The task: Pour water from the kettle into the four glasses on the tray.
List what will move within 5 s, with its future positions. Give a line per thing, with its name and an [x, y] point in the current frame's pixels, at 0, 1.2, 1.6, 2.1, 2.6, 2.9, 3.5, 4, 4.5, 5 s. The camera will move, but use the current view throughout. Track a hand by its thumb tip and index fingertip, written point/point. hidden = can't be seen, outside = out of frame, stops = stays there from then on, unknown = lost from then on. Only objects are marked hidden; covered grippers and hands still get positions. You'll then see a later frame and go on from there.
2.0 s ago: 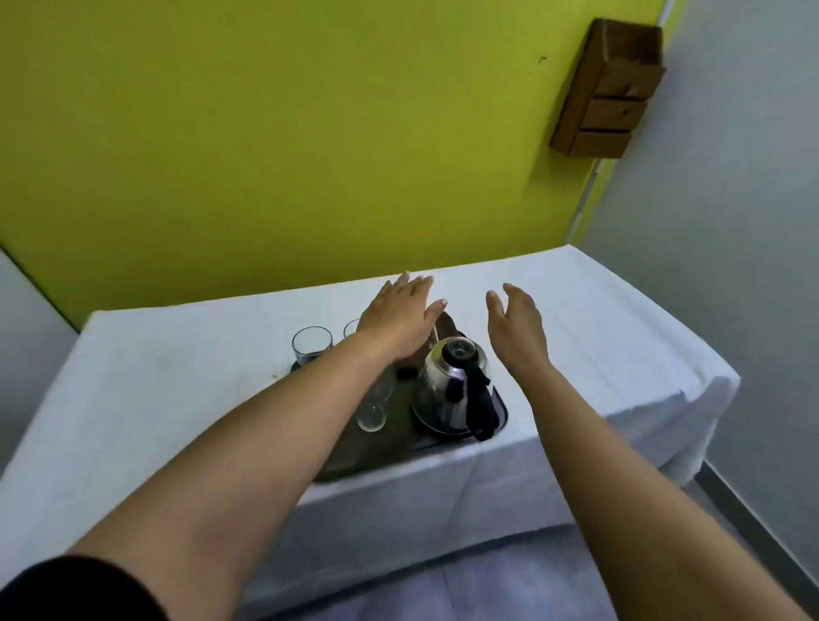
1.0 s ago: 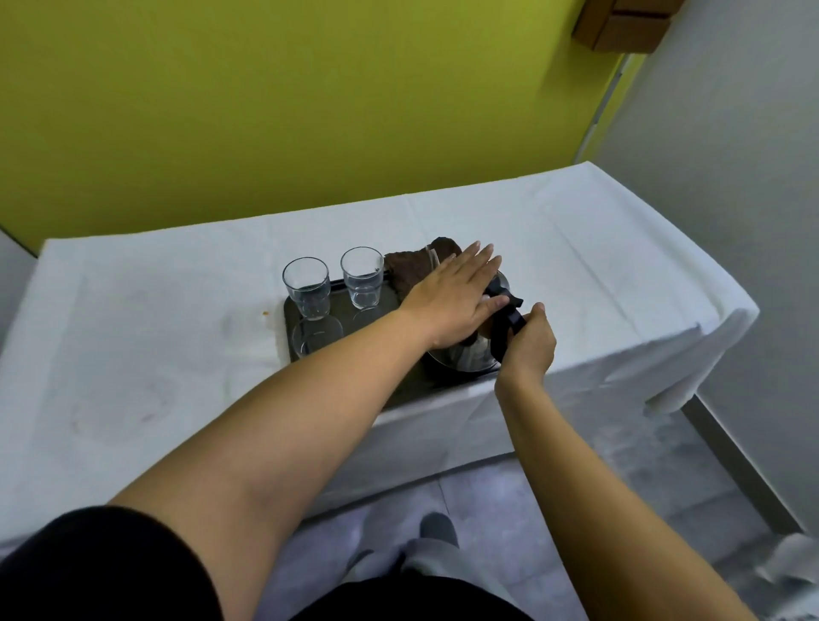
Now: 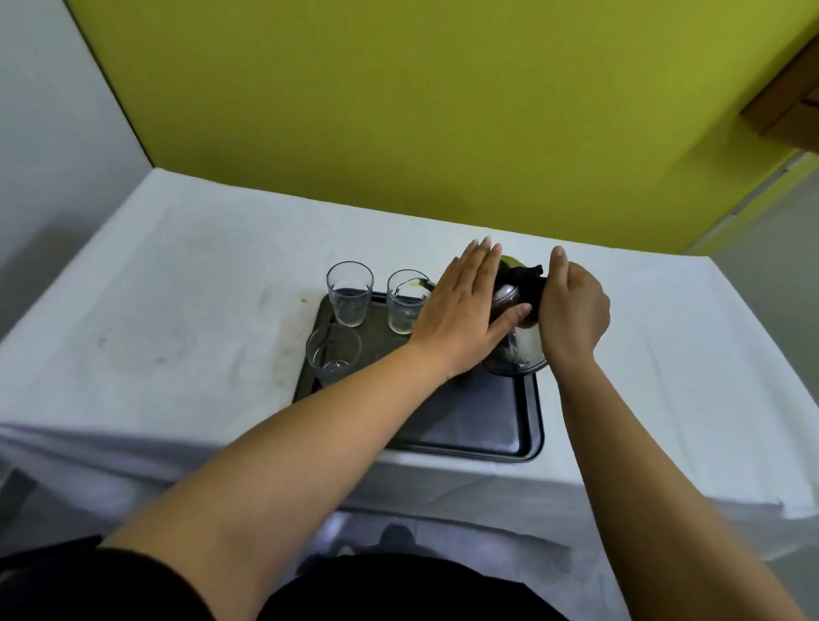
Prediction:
steel kettle with black handle: [512, 320] [548, 286] [551, 279] [541, 320] [534, 370] [531, 400] [534, 410] [554, 403] [570, 394] [551, 418]
left hand: [521, 304]/[491, 243] [550, 273]/[505, 218] [550, 265]/[505, 210] [556, 301]/[527, 244] [547, 346]/[521, 283] [532, 374]/[504, 306] [527, 383]/[491, 310] [544, 372]/[501, 296] [556, 365]/[510, 285] [553, 390]/[519, 316]
right hand: [571, 250]/[554, 295] [590, 187]/[588, 234] [591, 175]/[592, 224] [594, 254]/[580, 298] [596, 291]/[589, 341] [589, 308]/[589, 363] [587, 295]/[592, 359] [605, 269]/[612, 331] [620, 253]/[638, 326] [612, 313]/[615, 373]

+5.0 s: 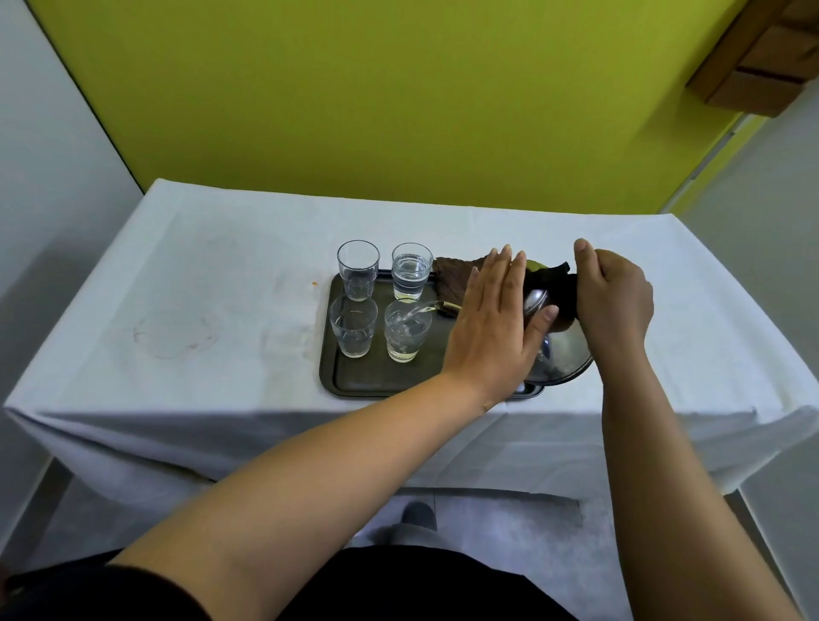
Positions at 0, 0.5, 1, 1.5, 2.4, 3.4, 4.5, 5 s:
steel kettle with black handle: [550, 327] [533, 328] [498, 252] [467, 228] [470, 216] [482, 223] [475, 294] [483, 278]
left hand: [549, 304]/[514, 255] [553, 300]/[526, 246] [503, 211]/[476, 180] [453, 197]/[425, 166] [449, 196]/[417, 166] [478, 185]/[452, 153] [459, 267]/[423, 222] [461, 259]/[418, 217]
right hand: [590, 242]/[598, 290] [588, 254]/[567, 296] [543, 171]/[538, 219] [483, 139]/[496, 183] [470, 128]/[489, 169] [515, 140]/[523, 184] [489, 191]/[507, 241] [480, 170]/[505, 219]

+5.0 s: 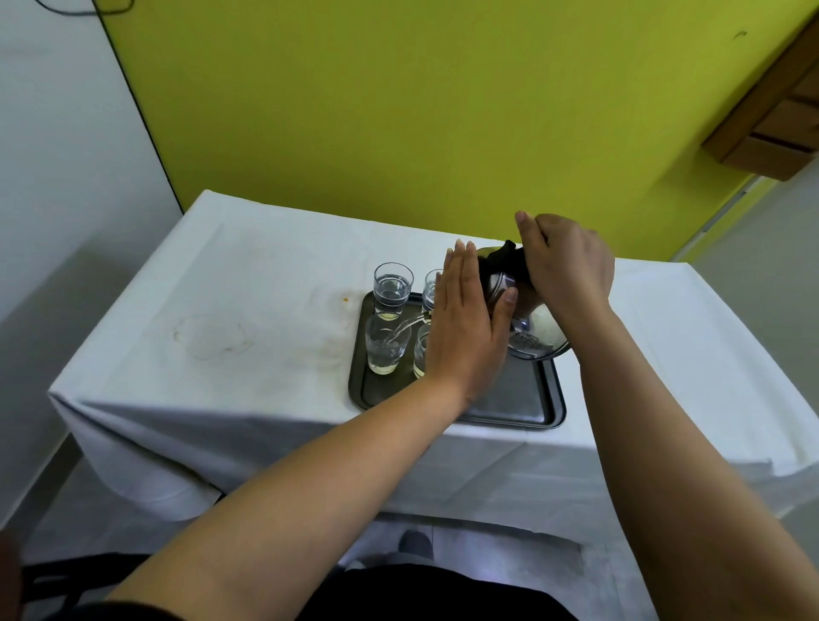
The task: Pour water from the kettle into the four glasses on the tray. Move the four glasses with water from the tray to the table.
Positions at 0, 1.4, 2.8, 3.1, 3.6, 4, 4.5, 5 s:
steel kettle with black handle: [527, 307] [535, 300] [535, 375] [533, 374] [524, 355] stops
clear drinking glass: [386, 343] [386, 343] [386, 343] [386, 343] [386, 343] [386, 343] [386, 339] [312, 321]
clear drinking glass: [422, 350] [422, 350] [422, 350] [422, 350] [422, 350] [422, 350] [438, 347] [399, 322]
left hand: [506, 289]/[466, 246] [518, 271]/[478, 232] [577, 363]/[562, 319] [573, 358]/[563, 311] [489, 312]/[457, 274] [418, 349]/[355, 307] [411, 350]/[374, 319] [343, 329]/[299, 310]
right hand: [528, 209]/[549, 256] [544, 201]/[563, 249] [583, 367]/[556, 367] [582, 363]/[558, 363] [530, 299]/[546, 300] [421, 354]/[467, 320] [415, 361]/[445, 341] [376, 341]/[403, 314]

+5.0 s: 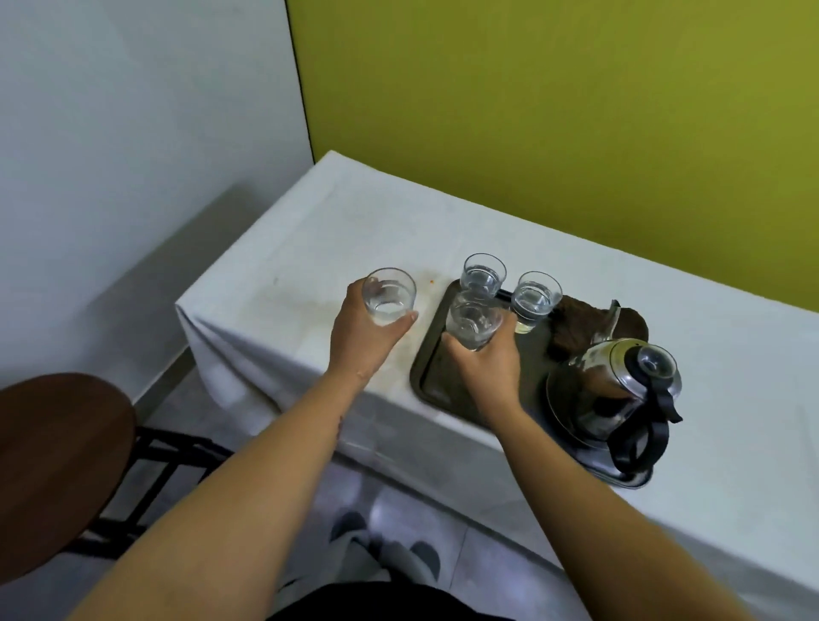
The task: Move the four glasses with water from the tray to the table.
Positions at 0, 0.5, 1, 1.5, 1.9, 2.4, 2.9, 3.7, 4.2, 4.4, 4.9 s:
clear drinking glass: [482, 277] [482, 277] [482, 277] [482, 277] [482, 277] [482, 277] [482, 277] [481, 278] [504, 223] [543, 208] [732, 286]
clear drinking glass: [534, 301] [534, 301] [534, 301] [534, 301] [534, 301] [534, 301] [534, 301] [533, 298] [576, 248] [627, 225] outside
clear drinking glass: [389, 297] [299, 279] [299, 255] stops
clear drinking glass: [473, 320] [381, 267] [367, 199] [361, 188] stops
left hand: [415, 313]/[378, 284] [326, 288]/[287, 267] [319, 265]/[291, 240] [317, 266]/[296, 240] [318, 269]/[295, 241] [323, 245]/[280, 216] [458, 297]/[428, 264] [498, 291]/[478, 256] [522, 237]/[502, 201] [566, 220]/[541, 183] [774, 306]/[743, 259]
right hand: [445, 333]/[481, 312] [354, 280]/[386, 261] [345, 213]/[377, 199] [343, 199]/[372, 184] [343, 204]/[377, 189] [359, 251]/[392, 233] [469, 332]/[503, 325] [508, 299]/[547, 290] [545, 245]/[588, 245] [595, 216]/[646, 219] [815, 333]/outside

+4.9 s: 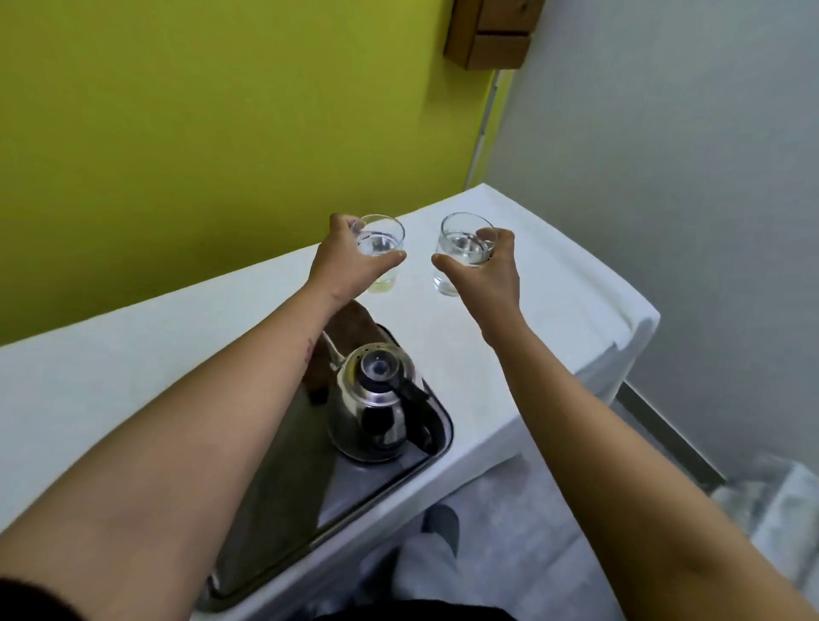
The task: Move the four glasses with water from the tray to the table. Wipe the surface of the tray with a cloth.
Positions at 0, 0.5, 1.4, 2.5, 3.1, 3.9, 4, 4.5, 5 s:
steel kettle with black handle: [376, 402] [376, 402] [376, 402] [376, 402] [376, 402] [373, 393] [372, 396] [301, 418] [176, 396]
clear drinking glass: [380, 251] [483, 234] [487, 217] stops
clear drinking glass: [462, 251] [562, 268] [579, 283] [570, 287] stops
brown cloth: [343, 339] [343, 339] [343, 339] [343, 339] [343, 339] [343, 339] [343, 339] [343, 339] [345, 370]
left hand: [413, 251]/[370, 224] [503, 236]/[471, 216] [506, 218]/[476, 202] [508, 222]/[461, 207] [524, 331]/[497, 322] [436, 406]/[451, 420] [411, 415]/[435, 428] [234, 466]/[304, 466] [55, 434]/[152, 456]
right hand: [445, 256]/[482, 238] [543, 271]/[574, 259] [560, 284]/[590, 271] [561, 302]/[595, 294] [545, 362]/[563, 347] [452, 396]/[461, 355] [442, 387]/[449, 347] [367, 386]/[354, 348] [349, 408]/[366, 403]

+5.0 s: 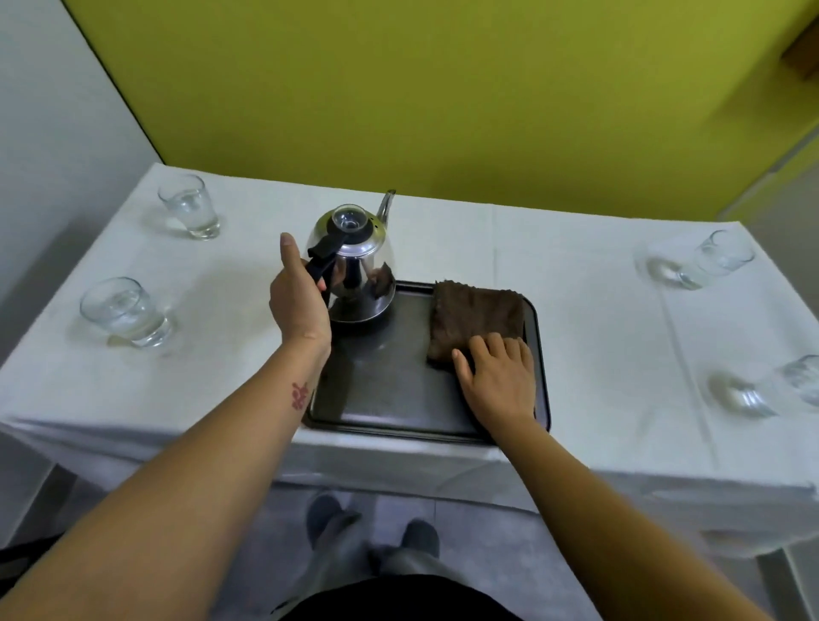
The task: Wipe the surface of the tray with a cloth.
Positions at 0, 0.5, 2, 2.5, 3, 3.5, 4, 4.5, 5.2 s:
steel kettle with black handle: [351, 264] [345, 247] [346, 243] [346, 242] [342, 242] [375, 277] [376, 331] stops
brown cloth: [476, 323] [467, 342] [450, 354] [459, 352] [483, 347] [481, 345] [482, 347] [478, 342] [596, 343]
left hand: [284, 236]/[322, 286] [276, 214]/[306, 261] [278, 210]/[306, 252] [278, 211]/[306, 251] [275, 210]/[303, 250] [312, 261]/[345, 289] [318, 326]/[363, 352] [301, 360]/[282, 347] [317, 378]/[304, 340]
right hand: [462, 352]/[478, 359] [422, 332]/[451, 302] [400, 356]/[408, 327] [428, 364]/[430, 339] [454, 351]/[460, 324] [456, 351]/[466, 320] [451, 356]/[459, 321] [461, 350]/[467, 319] [575, 340]/[587, 317]

